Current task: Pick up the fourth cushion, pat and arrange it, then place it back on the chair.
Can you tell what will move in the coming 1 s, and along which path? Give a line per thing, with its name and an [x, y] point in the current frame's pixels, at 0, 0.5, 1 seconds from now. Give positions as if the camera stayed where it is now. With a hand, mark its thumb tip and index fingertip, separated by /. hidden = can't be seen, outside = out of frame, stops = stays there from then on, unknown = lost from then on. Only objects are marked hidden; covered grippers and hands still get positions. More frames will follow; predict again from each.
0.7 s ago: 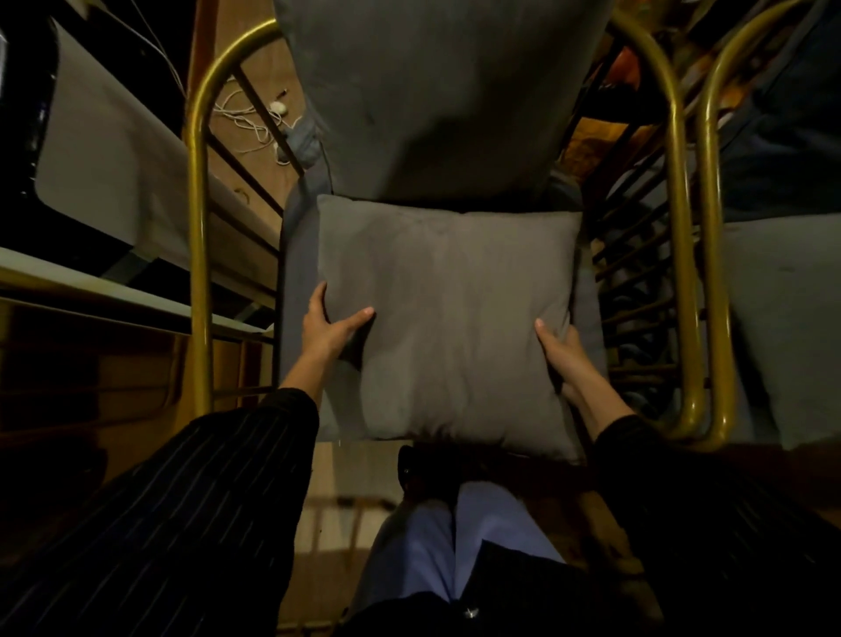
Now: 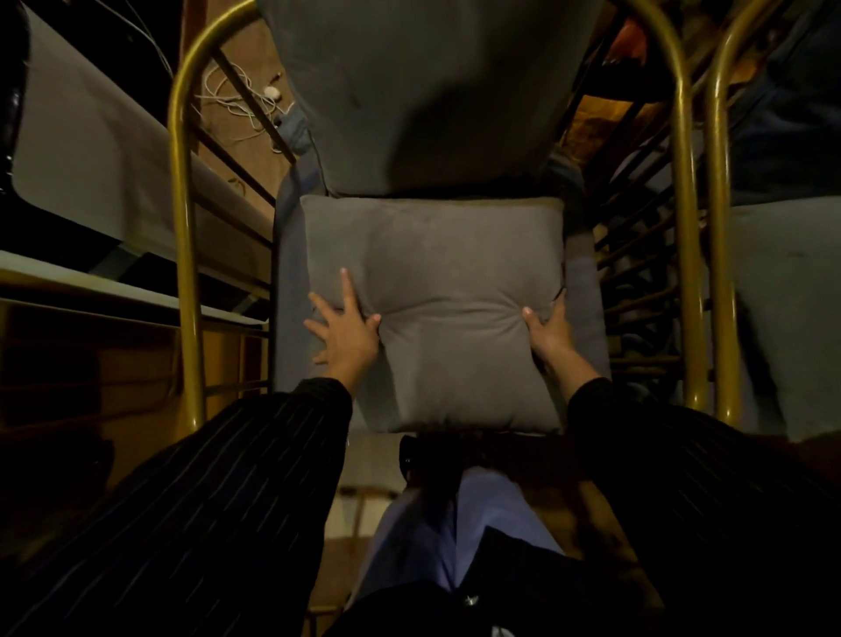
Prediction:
left hand: [378, 312]/[341, 272] [363, 311]/[325, 299] [373, 325]/[323, 308]
right hand: [522, 305]/[563, 289] [525, 291]/[538, 294] [528, 293]/[540, 284]

